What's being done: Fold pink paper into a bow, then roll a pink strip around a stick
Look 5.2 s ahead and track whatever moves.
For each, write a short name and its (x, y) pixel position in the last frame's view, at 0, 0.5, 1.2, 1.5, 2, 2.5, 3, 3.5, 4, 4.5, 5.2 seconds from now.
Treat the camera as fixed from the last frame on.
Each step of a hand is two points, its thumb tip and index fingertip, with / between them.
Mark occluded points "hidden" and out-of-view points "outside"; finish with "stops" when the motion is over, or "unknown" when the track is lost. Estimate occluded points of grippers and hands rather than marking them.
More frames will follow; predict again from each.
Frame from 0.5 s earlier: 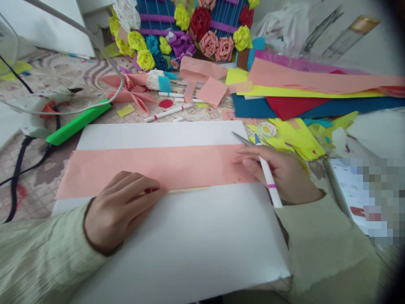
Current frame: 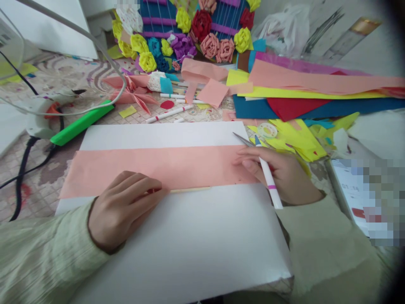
long pink paper strip: (161, 167) (161, 167) (161, 167) (161, 167) (161, 167) (161, 167) (161, 167) (161, 167) (161, 167) (162, 169) (173, 172)
thin wooden stick: (171, 191) (170, 191) (170, 191) (170, 192) (168, 191) (169, 190) (168, 189) (169, 190) (171, 190) (166, 195) (149, 202)
white marker with blue tip and purple band: (270, 182) (271, 182) (274, 180) (294, 159) (230, 172) (226, 179) (225, 177) (239, 176) (248, 173) (254, 170) (256, 170)
left hand: (154, 197)/(169, 195) (155, 197)/(168, 195) (155, 196)/(169, 194) (156, 196)/(170, 196) (156, 195)/(168, 195) (155, 195)/(168, 194) (155, 195)/(169, 194) (155, 195)/(169, 194) (154, 196)/(169, 195) (143, 200)/(163, 200) (125, 206)/(144, 206)
right hand: (246, 165)/(238, 156) (246, 165)/(237, 154) (250, 162)/(242, 150) (285, 144)/(254, 142) (191, 178)/(192, 184) (187, 184)/(190, 195) (187, 181)/(191, 195) (207, 175)/(204, 180) unknown

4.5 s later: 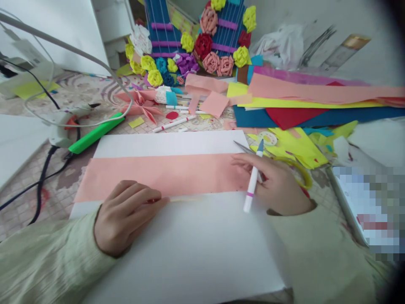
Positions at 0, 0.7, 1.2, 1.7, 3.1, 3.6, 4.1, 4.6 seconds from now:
long pink paper strip: (168, 176) (178, 179) (171, 180) (177, 178) (192, 176) stops
thin wooden stick: (171, 200) (155, 207) (154, 207) (151, 212) (177, 203) (176, 200) stops
white marker with blue tip and purple band: (254, 177) (257, 177) (284, 175) (265, 171) (241, 187) (243, 186) (240, 186) (240, 186)
left hand: (150, 205)/(169, 205) (133, 209)/(151, 210) (130, 209)/(146, 212) (131, 218)/(148, 215) (162, 209)/(176, 206) (161, 206)/(173, 204) stops
right hand: (244, 172)/(233, 159) (243, 182)/(234, 159) (272, 169)/(279, 172) (258, 170)/(260, 165) (232, 187)/(226, 183) (226, 188)/(234, 184) (227, 191)/(232, 188) (226, 191)/(229, 187)

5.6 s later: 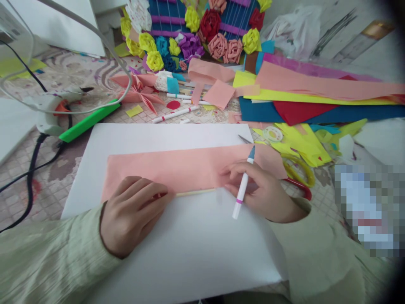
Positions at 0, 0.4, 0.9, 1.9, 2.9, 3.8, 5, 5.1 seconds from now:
long pink paper strip: (194, 169) (194, 169) (195, 169) (195, 169) (195, 169) (195, 169) (203, 171) (202, 169)
white marker with blue tip and purple band: (243, 183) (243, 184) (252, 183) (286, 176) (228, 180) (261, 171) (259, 183) (250, 181)
right hand: (230, 187)/(232, 182) (230, 187)/(231, 182) (233, 183)/(234, 177) (265, 162)/(236, 162) (192, 187)/(195, 191) (240, 162)/(241, 169) (245, 178)/(233, 167) (237, 181)/(228, 166)

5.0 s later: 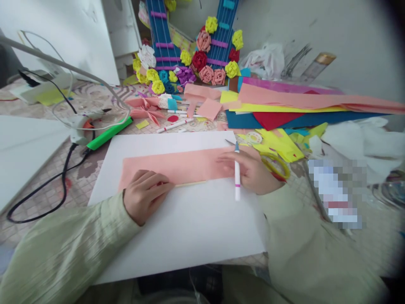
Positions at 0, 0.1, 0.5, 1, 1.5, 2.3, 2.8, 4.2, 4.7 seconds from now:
long pink paper strip: (196, 166) (196, 166) (202, 165) (208, 165) (207, 164) stops
thin wooden stick: (177, 185) (174, 185) (160, 192) (165, 185) (164, 185) (165, 184) (164, 184) stops
white marker with blue tip and purple band: (237, 171) (232, 172) (234, 172) (241, 171) (241, 170) (240, 171) hidden (199, 167) (199, 167)
left hand: (167, 188)/(175, 188) (162, 189)/(170, 188) (147, 197)/(159, 194) (151, 191)/(164, 188) (152, 189)/(162, 187) stops

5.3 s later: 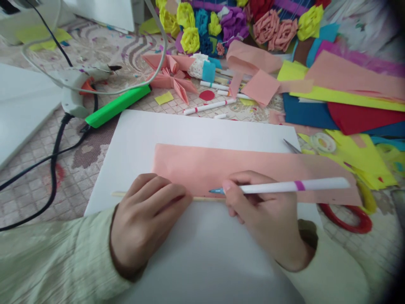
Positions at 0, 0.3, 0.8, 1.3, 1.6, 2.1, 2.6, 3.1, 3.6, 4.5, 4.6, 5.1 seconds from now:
long pink paper strip: (253, 166) (253, 166) (253, 166) (253, 166) (253, 166) (251, 170) (255, 177) (262, 183) (265, 186) (247, 168) (243, 166) (260, 168)
thin wooden stick: (194, 198) (194, 198) (194, 207) (167, 221) (160, 211) (158, 212) (158, 217) (165, 223) (156, 216) (159, 209) (163, 209) (172, 210)
white marker with blue tip and purple band: (280, 187) outside outside outside outside (359, 257) (341, 266) outside outside outside (400, 219) outside
left hand: (181, 202)/(193, 203) (180, 204)/(193, 205) (174, 214)/(189, 214) (152, 221)/(164, 217) (152, 217)/(161, 206) (149, 219)/(158, 209) (149, 225)/(160, 215) (152, 230)/(163, 223) (140, 224)/(152, 215) (151, 216)/(162, 206) (152, 215)/(163, 205) (163, 214)/(172, 204)
right hand: (229, 185)/(228, 192) (364, 155)/(352, 162) outside outside outside/(403, 218) (347, 232)/(328, 206) (317, 236)/(297, 208) (305, 261)/(280, 224) (283, 259)/(255, 223) (397, 206)/(401, 197) (386, 200)/(389, 204) outside

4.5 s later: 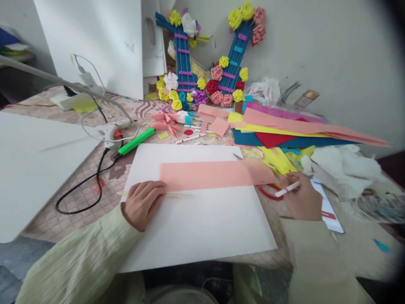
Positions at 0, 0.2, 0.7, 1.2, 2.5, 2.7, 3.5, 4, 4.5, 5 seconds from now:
long pink paper strip: (219, 174) (218, 174) (225, 171) (233, 171) (231, 168) stops
thin wooden stick: (166, 194) (168, 195) (173, 195) (189, 188) (185, 186) stops
white marker with blue tip and purple band: (289, 188) (290, 187) (295, 180) (311, 176) (228, 181) stops
left hand: (162, 197)/(167, 193) (162, 197)/(168, 193) (168, 196)/(173, 193) (184, 190)/(186, 190) (180, 188)/(183, 187) stops
right hand: (279, 178)/(284, 175) (281, 178)/(287, 181) (282, 169)/(288, 169) (293, 169)/(298, 164) (218, 181)/(220, 177) stops

